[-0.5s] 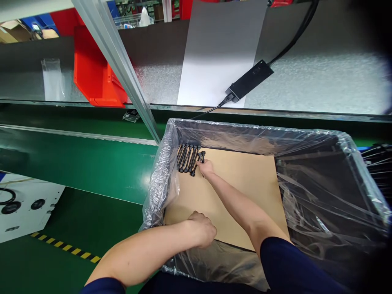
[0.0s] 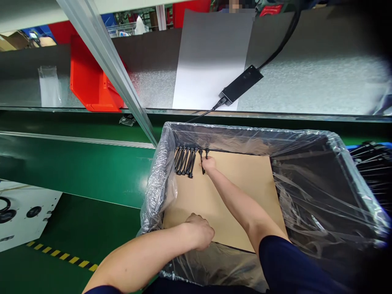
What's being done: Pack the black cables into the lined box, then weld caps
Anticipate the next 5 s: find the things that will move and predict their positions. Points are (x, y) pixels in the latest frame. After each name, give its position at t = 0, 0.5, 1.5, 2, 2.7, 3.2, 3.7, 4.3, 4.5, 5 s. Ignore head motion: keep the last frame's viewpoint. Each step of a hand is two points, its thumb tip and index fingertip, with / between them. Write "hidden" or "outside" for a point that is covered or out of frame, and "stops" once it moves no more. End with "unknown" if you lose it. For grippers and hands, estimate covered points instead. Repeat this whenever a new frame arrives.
black cable: (207, 158) (209, 160) (198, 163) (199, 162) (199, 162) (199, 162) (199, 162) hidden hidden hidden
bunch of black cables: hidden hidden hidden hidden hidden outside outside outside outside (220, 218)
left hand: (207, 245)/(207, 238) (207, 244)/(206, 238) (207, 249)/(206, 242) (207, 236)/(207, 227) (227, 223)/(213, 213) (230, 224)/(213, 216) (229, 222)/(211, 212) (288, 235)/(260, 211) (382, 293)/(327, 232) (237, 218)/(228, 210)
right hand: (201, 156)/(200, 159) (204, 161)/(202, 161) (201, 167)/(198, 165) (362, 186)/(358, 183) (382, 181)/outside outside outside outside outside/(365, 256) (228, 233)/(218, 219)

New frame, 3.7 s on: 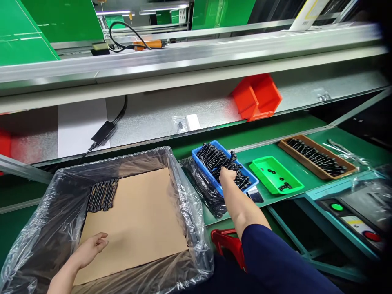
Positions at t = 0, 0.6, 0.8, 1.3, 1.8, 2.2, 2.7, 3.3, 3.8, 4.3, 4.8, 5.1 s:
bunch of black cables: (228, 166) (200, 161) (136, 214) (72, 239) (74, 233) (72, 228) (74, 224) (75, 225) (73, 223) (77, 225) stops
black cable: hidden hidden hidden hidden hidden (115, 208) (124, 192) (105, 194) stops
black cable: hidden hidden hidden hidden hidden hidden hidden hidden (97, 221) (120, 195) (109, 196) (109, 196)
black cable: hidden hidden hidden hidden hidden hidden hidden hidden hidden hidden (83, 220) (98, 213)
left hand: (111, 239)/(110, 237) (113, 229)/(118, 218) (113, 239)/(127, 215) (82, 233)/(86, 229) (75, 234)/(79, 225) (80, 226)/(80, 218) (83, 224)/(85, 215) (82, 219)/(84, 217) (83, 220)/(82, 220) (87, 224)/(84, 224) (87, 226)/(87, 221) (88, 223)/(88, 221)
right hand: (221, 168)/(227, 171) (189, 173)/(190, 170) (129, 225)/(129, 221) (70, 249)/(72, 241) (83, 235)/(86, 229) (112, 201)/(115, 200) (123, 187)/(125, 186) (106, 192)/(109, 197) (93, 222)/(98, 217) (120, 197)/(118, 199) (88, 218)/(93, 220) (99, 205)/(107, 205)

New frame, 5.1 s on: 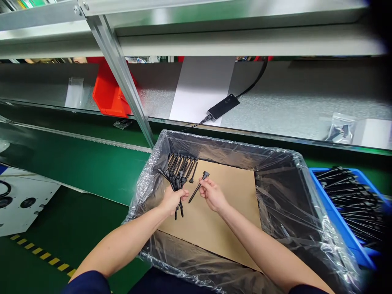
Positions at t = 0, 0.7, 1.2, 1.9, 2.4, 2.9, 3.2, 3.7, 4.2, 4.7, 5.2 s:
bunch of black cables: (177, 189) (177, 188) (178, 190) (183, 194) (189, 198) (192, 208) (187, 200) (181, 196) stops
black cable: (198, 187) (197, 167) (195, 168) (195, 168) hidden hidden hidden hidden hidden hidden hidden
black cable: hidden hidden (184, 190) (197, 175) (196, 170) (196, 170) (196, 170) hidden hidden hidden hidden
black cable: hidden hidden hidden hidden (192, 183) (211, 174) (201, 170) (199, 167) (199, 167) hidden hidden
black cable: hidden hidden hidden hidden hidden hidden (199, 200) (195, 187) (205, 176) (200, 175) (200, 174)
left hand: (188, 192)/(186, 189) (188, 193)/(183, 190) (191, 192)/(187, 189) (192, 200)/(189, 193) (193, 211)/(195, 204) (193, 222)/(196, 216) (194, 211)/(192, 203) (193, 195)/(188, 192) (192, 194)/(189, 192) stops
right hand: (200, 180)/(201, 182) (195, 164)/(199, 164) (188, 187)/(186, 190) (196, 178)/(193, 179) (196, 175)/(192, 177) (210, 165)/(213, 167) (200, 163)/(204, 163) (195, 184)/(193, 184) (207, 179)/(202, 175) (204, 179)/(198, 173) (188, 198)/(188, 199)

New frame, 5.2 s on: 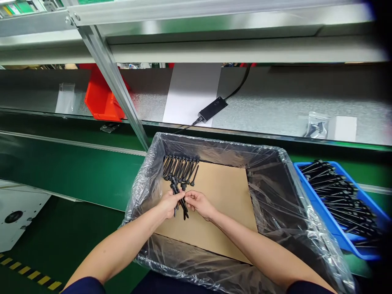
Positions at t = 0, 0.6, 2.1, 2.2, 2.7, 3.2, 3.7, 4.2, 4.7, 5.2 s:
black cable: (184, 198) (204, 174) (198, 169) (198, 169) hidden hidden hidden hidden hidden hidden
black cable: hidden hidden hidden (185, 189) (183, 199) (204, 178) (202, 170) stops
black cable: hidden hidden hidden hidden hidden hidden (183, 204) (186, 201) (208, 184) (204, 183)
left hand: (188, 191)/(184, 192) (194, 198)/(186, 198) (185, 194)/(183, 193) (185, 194)/(182, 193) (188, 192)/(183, 194) stops
right hand: (185, 199)/(185, 199) (201, 170)/(204, 171) unknown

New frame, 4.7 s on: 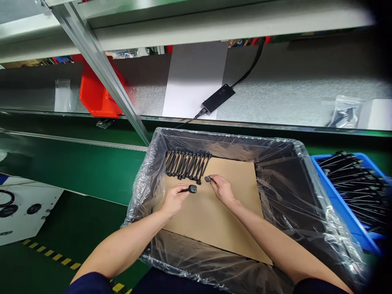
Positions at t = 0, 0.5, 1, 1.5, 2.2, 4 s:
black cable: (211, 180) (208, 179) (207, 172) (208, 170) (208, 170) hidden
black cable: (186, 190) (184, 190) (185, 188) (195, 192) (209, 166) (212, 165)
left hand: (190, 190)/(191, 189) (192, 191)/(192, 188) (193, 193)/(192, 190) (196, 208)/(197, 200) (193, 205)/(192, 202) (199, 205)/(190, 204)
right hand: (210, 180)/(206, 179) (209, 177)/(205, 175) (206, 176)/(204, 177) (201, 187)/(196, 186) (209, 161)/(212, 164) unknown

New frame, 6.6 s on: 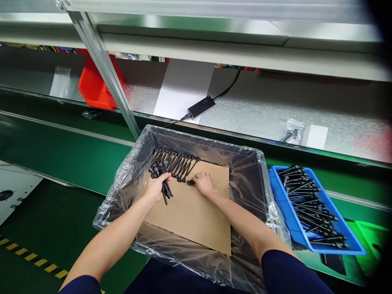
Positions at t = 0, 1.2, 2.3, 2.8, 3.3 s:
black cable: (194, 180) (192, 171) (192, 171) hidden hidden
left hand: (170, 174)/(168, 174) (170, 176)/(169, 174) (175, 178)/(172, 177) (176, 182)/(173, 181) (174, 180)/(170, 179)
right hand: (195, 181)/(193, 183) (197, 165)/(200, 167) (186, 174)/(187, 180) (194, 167)/(194, 173) (198, 178)/(196, 179)

